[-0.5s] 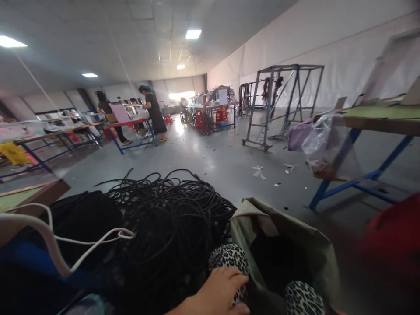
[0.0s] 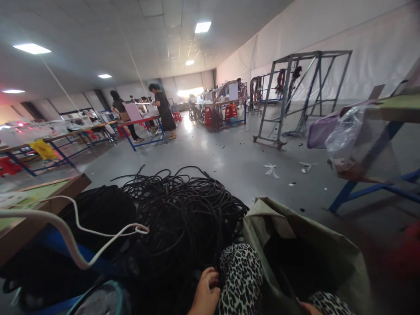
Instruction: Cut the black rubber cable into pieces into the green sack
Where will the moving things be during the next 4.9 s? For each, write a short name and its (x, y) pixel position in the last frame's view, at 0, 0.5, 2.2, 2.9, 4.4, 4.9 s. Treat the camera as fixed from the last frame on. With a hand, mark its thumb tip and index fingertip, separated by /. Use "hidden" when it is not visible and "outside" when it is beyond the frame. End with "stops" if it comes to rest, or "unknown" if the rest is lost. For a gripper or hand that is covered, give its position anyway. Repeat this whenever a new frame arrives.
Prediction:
black rubber cable: (194, 254) (210, 246) (246, 233) (283, 278) (252, 254) (252, 253)
left hand: (219, 290)/(222, 277) (210, 251)/(211, 242) (275, 267)/(284, 265) (272, 281)/(275, 275) (276, 287)/(281, 284) (277, 290)/(283, 287)

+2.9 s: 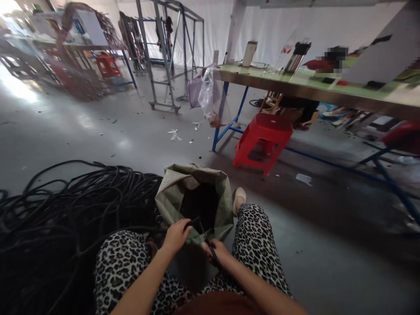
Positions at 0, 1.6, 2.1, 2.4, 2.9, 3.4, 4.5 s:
black rubber cable: (190, 224) (164, 227) (164, 226) (165, 225) (160, 223) stops
black-handled scissors: (209, 244) hidden (208, 238) (209, 237) (209, 236) (210, 234) (207, 236)

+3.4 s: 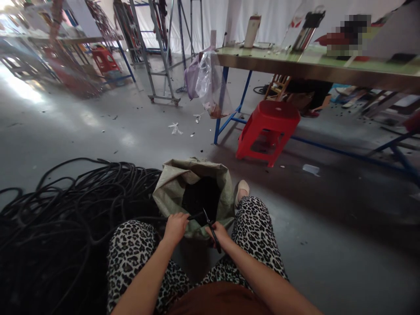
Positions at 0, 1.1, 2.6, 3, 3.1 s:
right hand: (205, 228)/(208, 229) (201, 226)/(204, 230) (200, 229)/(202, 232) stops

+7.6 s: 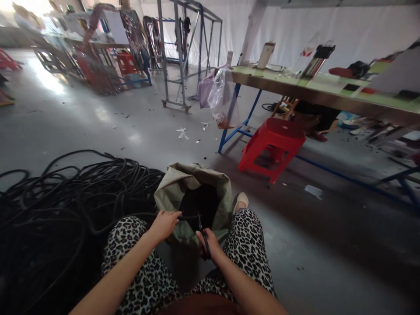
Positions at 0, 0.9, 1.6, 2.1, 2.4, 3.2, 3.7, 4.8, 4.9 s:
black rubber cable: (148, 215) (151, 215) stops
left hand: (177, 219)/(182, 213) (182, 223)/(187, 219) (183, 222)/(188, 218) (184, 222)/(188, 218) (183, 224)/(188, 220) (183, 222)/(188, 218) (184, 223)/(188, 220) (179, 222)/(183, 220) (180, 220)/(183, 217)

